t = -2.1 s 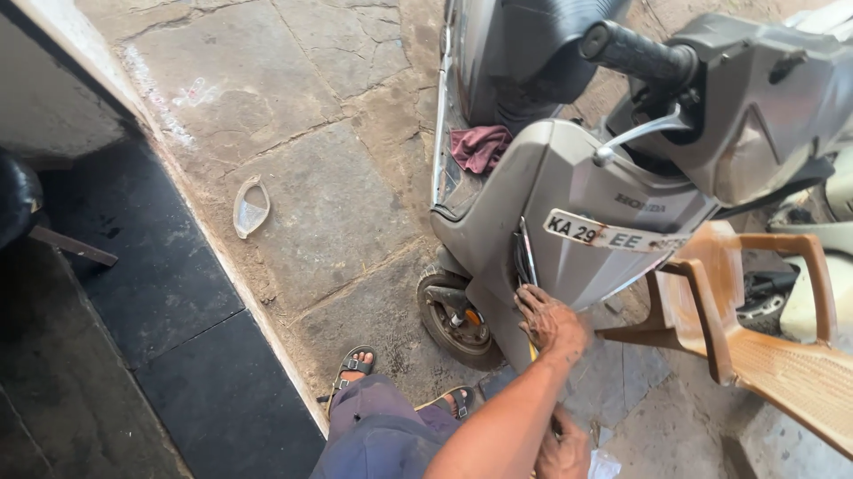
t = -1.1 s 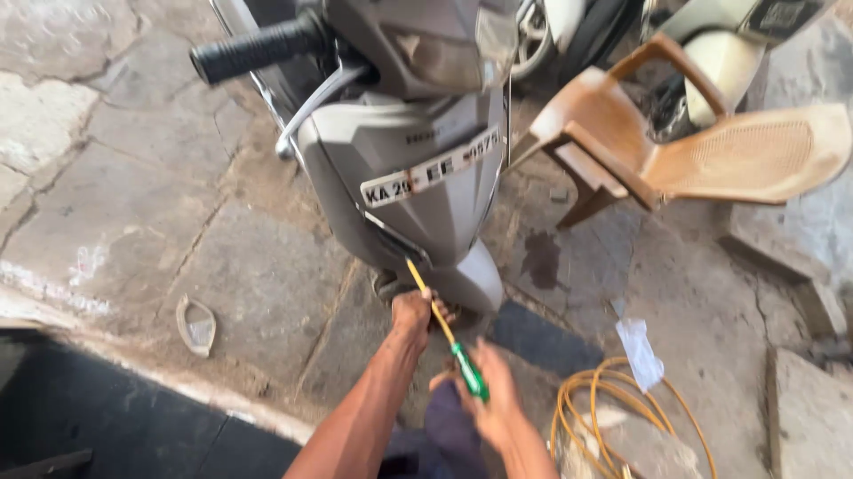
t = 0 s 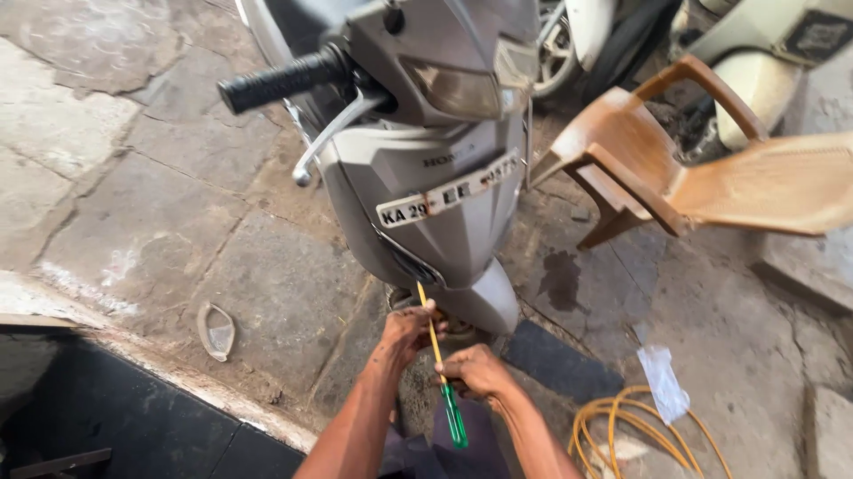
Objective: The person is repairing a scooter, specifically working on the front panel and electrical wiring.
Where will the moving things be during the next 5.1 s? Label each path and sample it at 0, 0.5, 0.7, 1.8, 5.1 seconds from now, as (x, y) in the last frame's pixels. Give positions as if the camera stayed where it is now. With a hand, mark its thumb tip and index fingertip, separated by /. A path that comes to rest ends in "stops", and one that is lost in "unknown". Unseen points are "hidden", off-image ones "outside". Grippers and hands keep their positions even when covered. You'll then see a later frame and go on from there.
yellow screwdriver with green handle: (440, 363) (425, 366) (421, 369) (415, 341) hidden
left hand: (429, 305)/(437, 310) (411, 301)/(416, 306) (403, 302)/(413, 305) (388, 274)/(397, 275) unknown
right hand: (439, 364)/(440, 375) (417, 367)/(424, 378) (417, 363)/(418, 372) (397, 350)/(409, 359) unknown

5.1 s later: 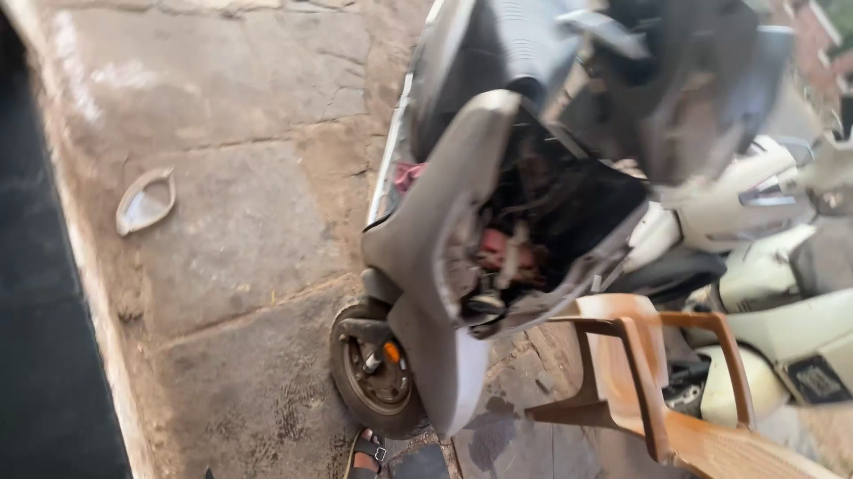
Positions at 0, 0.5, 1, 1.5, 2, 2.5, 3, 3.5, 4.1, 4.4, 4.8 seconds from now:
small black relay with wiring connector: hidden hidden hidden hidden hidden hidden hidden (463, 284) (490, 328) (515, 334) (541, 345)

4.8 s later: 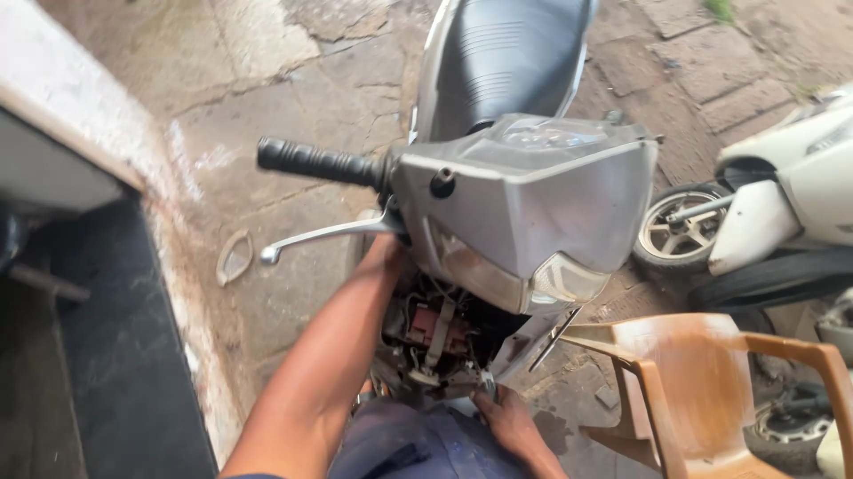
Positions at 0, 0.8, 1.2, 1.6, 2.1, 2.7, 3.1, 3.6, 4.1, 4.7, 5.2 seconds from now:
small black relay with wiring connector: (486, 385) (467, 366) (475, 342) (453, 372) (460, 381) (463, 386) (468, 385) (472, 388) (472, 385) (467, 377) (484, 366)
left hand: (424, 197)/(423, 190) (411, 165)/(420, 163) (403, 180)/(407, 167) (264, 234)/(338, 193) (280, 256)/(325, 195) (280, 158)/(351, 144) (288, 155)/(353, 143) (283, 156)/(352, 142) (294, 154)/(366, 146) (288, 142)/(348, 140) (267, 151)/(320, 143)
right hand: (474, 391)/(480, 404) (453, 367)/(462, 372) (451, 342)/(460, 355) (437, 380)/(461, 383) (449, 391)/(468, 385) (450, 393)/(468, 383) (454, 392)/(472, 383) (454, 394)/(468, 391) (476, 365)/(460, 379) (468, 366)/(463, 378) (464, 374)/(464, 365)

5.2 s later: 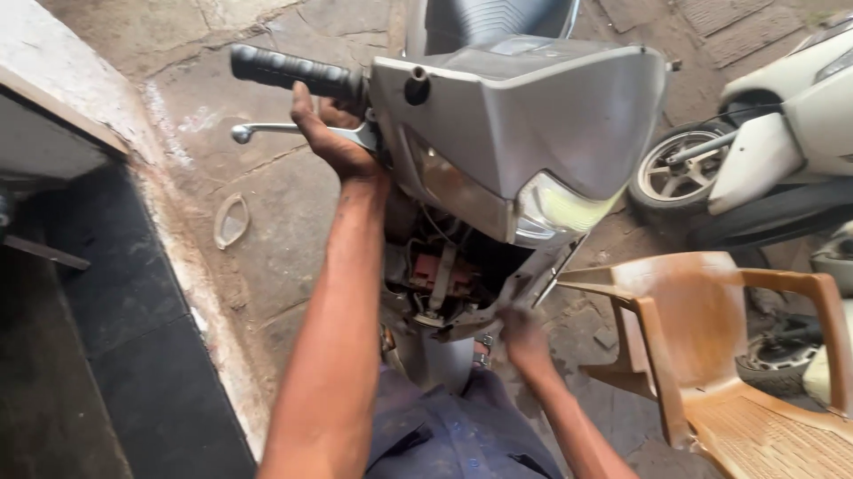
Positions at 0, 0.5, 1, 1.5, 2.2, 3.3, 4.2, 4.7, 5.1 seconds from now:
small black relay with wiring connector: (507, 315) (484, 329) (501, 300) (456, 328) (463, 306) (449, 303) (457, 300) (475, 301) (473, 303)
left hand: (289, 96)/(341, 87) (290, 95)/(340, 83) (383, 231)/(372, 220) (442, 283)/(441, 272) (448, 294)/(446, 285) (453, 310)/(438, 297) (446, 272)/(455, 278) (450, 266)/(458, 266) (450, 273)/(455, 275)
right hand: (487, 323)/(486, 316) (493, 313)/(483, 331) (491, 306)/(495, 297) (449, 350)/(457, 321) (471, 312)/(471, 293) (463, 297)/(464, 292) (456, 310)/(462, 294) (487, 300)/(466, 301) (488, 297)/(468, 299)

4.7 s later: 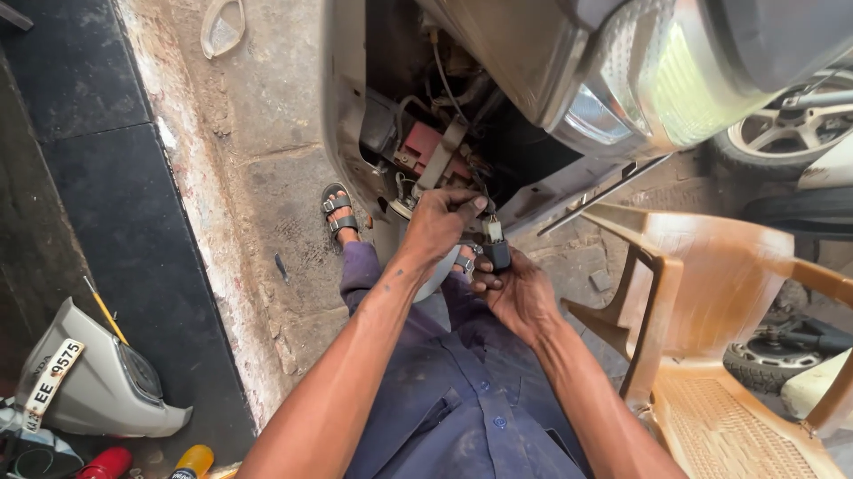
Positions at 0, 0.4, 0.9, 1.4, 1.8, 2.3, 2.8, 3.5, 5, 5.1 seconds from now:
small black relay with wiring connector: (498, 247) (497, 250) (497, 258) (487, 246) (493, 249) (494, 245) (496, 252) (461, 253) (453, 209) (444, 198)
left hand: (482, 198)/(490, 201) (480, 207)/(483, 210) (477, 224)/(476, 223) (470, 231)/(468, 231) (477, 227)/(472, 222) (473, 218)/(468, 214) (440, 208)/(432, 209) (466, 220)/(465, 212) (455, 210)/(448, 199) (447, 196)/(441, 187)
right hand: (511, 249)/(487, 245) (516, 246)/(490, 243) (503, 260)/(493, 254) (482, 259)/(496, 223) (488, 245)/(483, 227) (489, 234)/(482, 219) (493, 240)/(486, 225) (481, 223)/(478, 220) (483, 274)/(492, 274) (474, 250)/(476, 241)

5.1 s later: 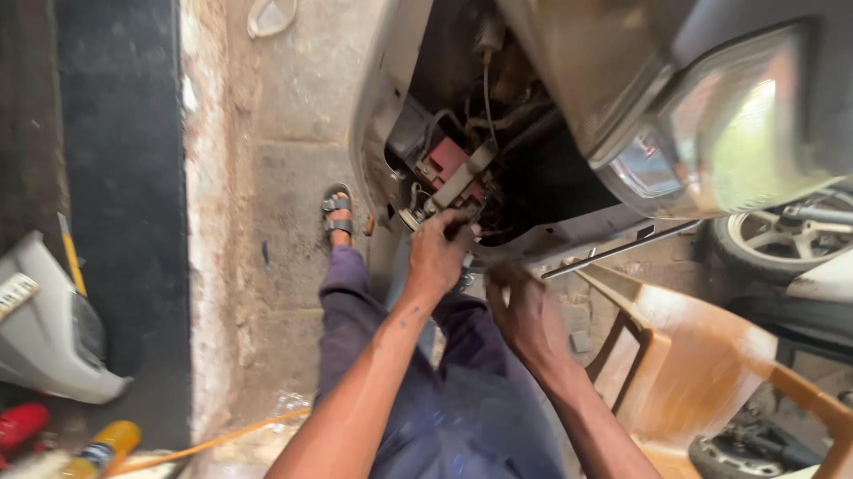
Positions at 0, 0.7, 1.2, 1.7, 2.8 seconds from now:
small black relay with wiring connector: (469, 225) (436, 180) (462, 163) (454, 175) (463, 185)
left hand: (473, 224)/(468, 213) (422, 195)/(425, 174) (431, 199)/(451, 167) (443, 181)/(444, 166) (461, 202)/(459, 192)
right hand: (488, 283)/(491, 275) (454, 165)/(444, 147) (479, 156)/(474, 146) (472, 181)/(474, 168) (469, 175)/(470, 191)

